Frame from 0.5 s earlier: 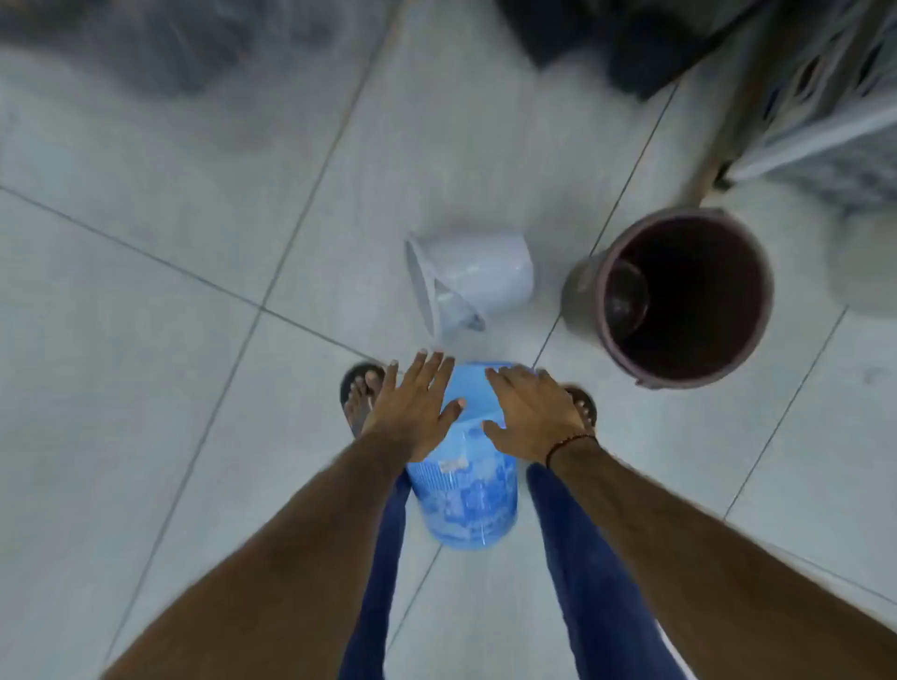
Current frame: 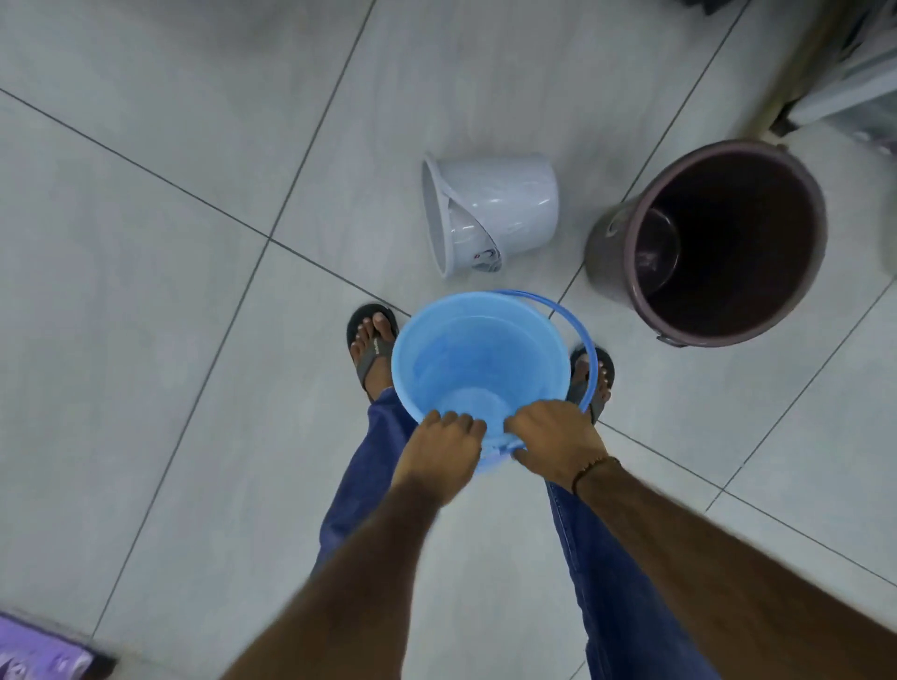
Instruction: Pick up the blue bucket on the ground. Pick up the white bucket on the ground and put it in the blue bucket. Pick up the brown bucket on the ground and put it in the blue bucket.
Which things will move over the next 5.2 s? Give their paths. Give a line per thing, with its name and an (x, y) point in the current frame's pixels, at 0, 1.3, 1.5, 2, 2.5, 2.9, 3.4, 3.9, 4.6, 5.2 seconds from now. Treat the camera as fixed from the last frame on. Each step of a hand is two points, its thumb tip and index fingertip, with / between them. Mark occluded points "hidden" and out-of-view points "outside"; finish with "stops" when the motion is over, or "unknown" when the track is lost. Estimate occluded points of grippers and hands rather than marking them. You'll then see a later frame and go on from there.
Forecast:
blue plastic bucket: (481, 376) (500, 413) (500, 413) (500, 413) (500, 413) (500, 413) (500, 413) (500, 413) (471, 405) (557, 375)
small white bucket: (491, 213) (481, 206) (455, 202) (433, 181) (462, 210) (502, 299) (513, 445) (499, 435) (485, 416) (608, 408)
left hand: (466, 444)/(472, 436) (453, 256)/(456, 258) (439, 246)/(446, 241) (420, 271)/(442, 249) (418, 276)/(432, 266) (438, 444)/(452, 416) (473, 572)/(482, 538) (484, 508)/(428, 487) (435, 468)/(432, 476) (479, 455)/(438, 477)
right hand: (523, 444)/(519, 436) (456, 226)/(432, 207) (453, 183)/(455, 196) (482, 223)/(469, 228) (518, 250)/(513, 260) (630, 386)/(605, 397) (586, 512)/(572, 510) (545, 447)/(550, 412) (541, 403)/(532, 370) (730, 436)/(736, 351)

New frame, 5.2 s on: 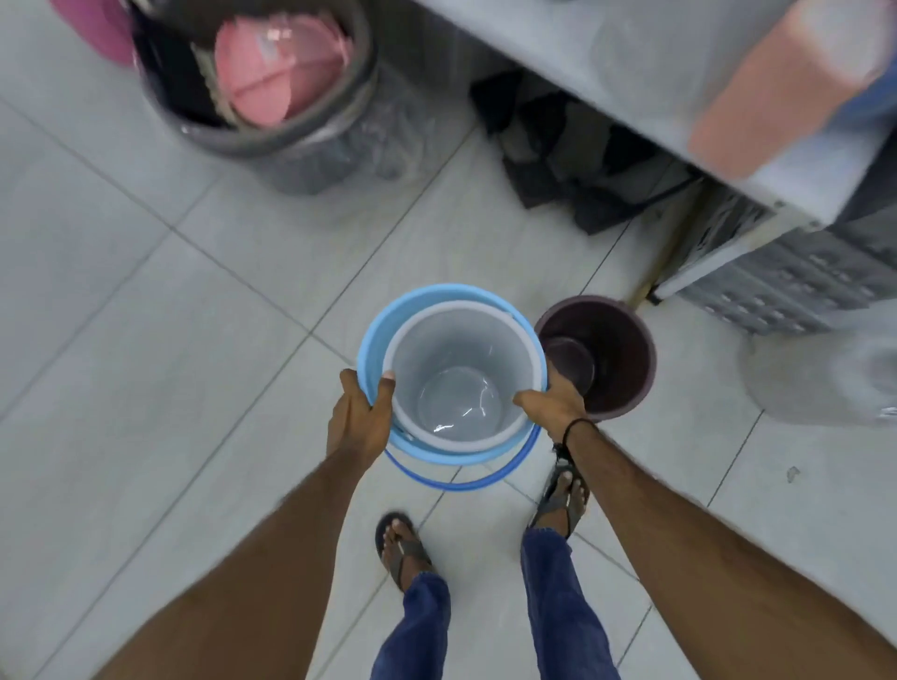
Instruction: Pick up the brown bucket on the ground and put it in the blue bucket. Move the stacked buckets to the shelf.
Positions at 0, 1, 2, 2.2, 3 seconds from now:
blue plastic bucket: (451, 374) (594, 362) (682, 195) outside outside
small white bucket: (462, 376) (613, 361) (735, 163) outside outside
dark brown bucket: (596, 356) hidden (659, 324) (664, 128) outside
left hand: (393, 368)/(376, 387) (570, 344)/(547, 340) (652, 72)/(580, 119) outside outside
right hand: (522, 397)/(530, 362) (648, 386)/(675, 377) (839, 119)/(832, 191) outside outside

